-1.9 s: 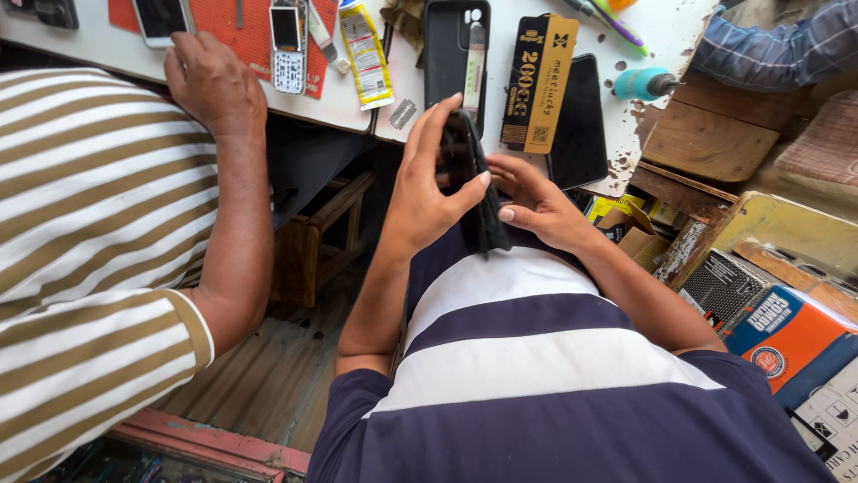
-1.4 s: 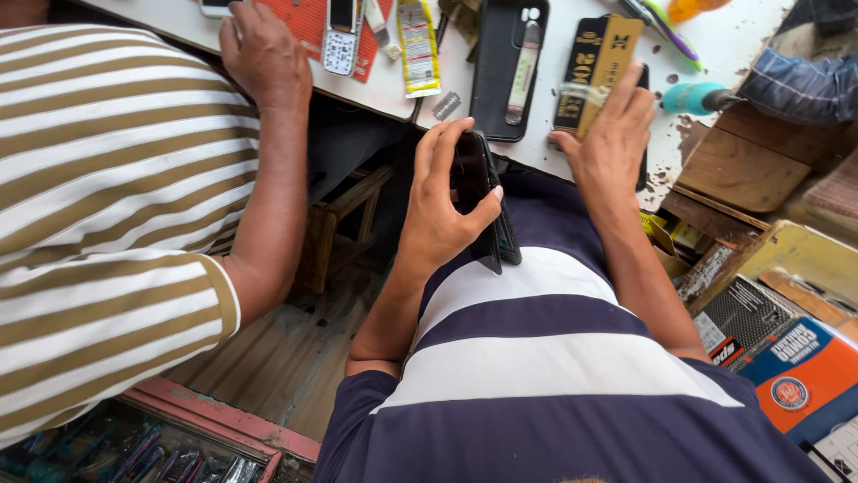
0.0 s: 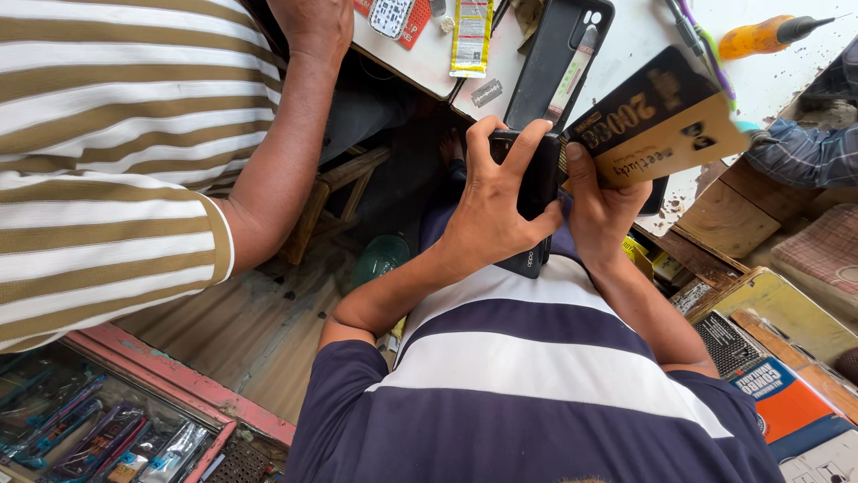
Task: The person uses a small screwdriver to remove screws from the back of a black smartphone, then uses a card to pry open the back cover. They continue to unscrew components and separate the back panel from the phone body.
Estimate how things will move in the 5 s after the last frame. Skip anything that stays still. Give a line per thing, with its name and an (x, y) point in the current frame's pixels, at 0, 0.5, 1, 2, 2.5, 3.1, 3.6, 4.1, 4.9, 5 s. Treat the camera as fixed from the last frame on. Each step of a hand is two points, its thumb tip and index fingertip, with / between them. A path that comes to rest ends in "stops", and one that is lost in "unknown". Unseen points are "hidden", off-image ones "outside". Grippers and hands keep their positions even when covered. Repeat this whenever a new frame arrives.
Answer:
black smartphone: (534, 199) (532, 200) (516, 199) (541, 205) (549, 206) stops
black and gold card: (653, 121) (634, 123) (589, 74) (696, 114) (712, 111) (709, 107) (706, 105) (699, 100) stops
teal squeeze bottle: (745, 131) (745, 131) (745, 131) (815, 181) (768, 151) (753, 148) (742, 141) (727, 137) (698, 127) (695, 124)
left hand: (556, 207)/(544, 121) (558, 209)/(544, 120) (537, 173)/(521, 115) (577, 177)/(572, 133) (587, 178)/(575, 135) (586, 173)/(576, 133) (585, 174)/(575, 134) (585, 173)/(574, 133) (591, 178)/(577, 124) (591, 178)/(576, 124)
right hand: (575, 147)/(579, 145) (573, 142)/(575, 141) (629, 148)/(624, 131) (821, 203)/outside (763, 180)/(829, 121) (747, 175)/(810, 124) (740, 169)/(800, 114) (726, 161)/(787, 107) (696, 150)/(756, 95) (694, 149)/(754, 94)

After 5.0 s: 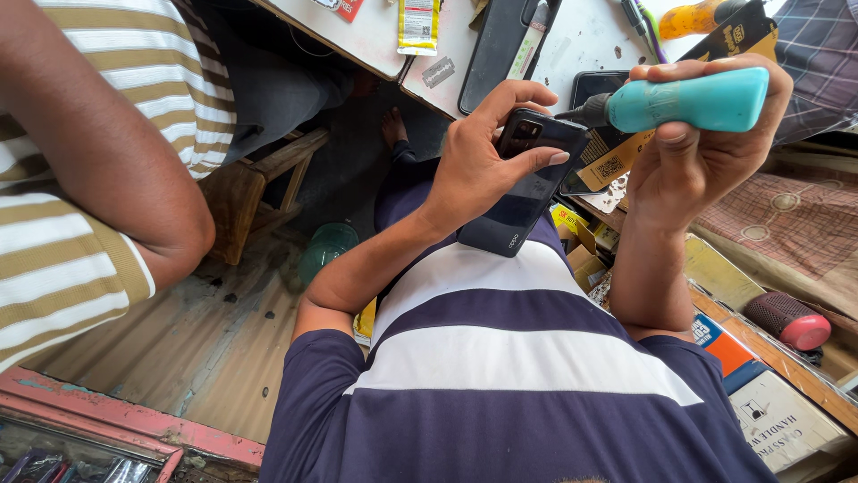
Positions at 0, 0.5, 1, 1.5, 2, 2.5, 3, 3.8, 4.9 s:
black smartphone: (526, 185) (526, 184) (526, 186) (513, 181) (493, 178) (499, 183) (500, 182) (502, 186) (513, 193)
black and gold card: (674, 83) (637, 130) (632, 133) (662, 83) (630, 98) (629, 103) (629, 97) (648, 146) (651, 137)
teal squeeze bottle: (677, 103) (669, 97) (685, 87) (800, 112) (715, 121) (680, 123) (678, 104) stops
left hand: (566, 160)/(551, 103) (568, 160)/(554, 102) (570, 159)/(556, 102) (551, 148)/(532, 92) (526, 139)/(523, 100) (529, 145)/(526, 111) (527, 143)/(521, 110) (523, 135)/(522, 113) (519, 131)/(529, 125)
right hand: (672, 129)/(725, 74) (666, 121)/(719, 64) (690, 112)/(737, 54) (796, 118)/(811, 101) (690, 128)/(720, 123) (646, 118)/(684, 117) (640, 174)/(650, 155) (566, 159)/(571, 147) (562, 153)/(578, 138)

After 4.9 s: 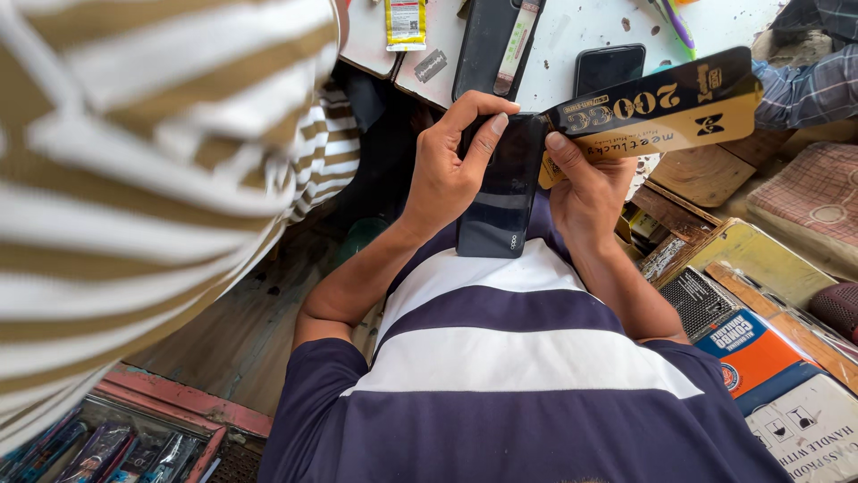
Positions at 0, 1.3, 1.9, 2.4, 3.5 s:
black and gold card: (649, 114) (650, 113) (648, 76) (633, 55) (614, 49)
right hand: (553, 139)/(570, 121) (557, 136)/(579, 115) (557, 126)/(573, 98) (554, 117)/(564, 83) (554, 113)/(558, 75)

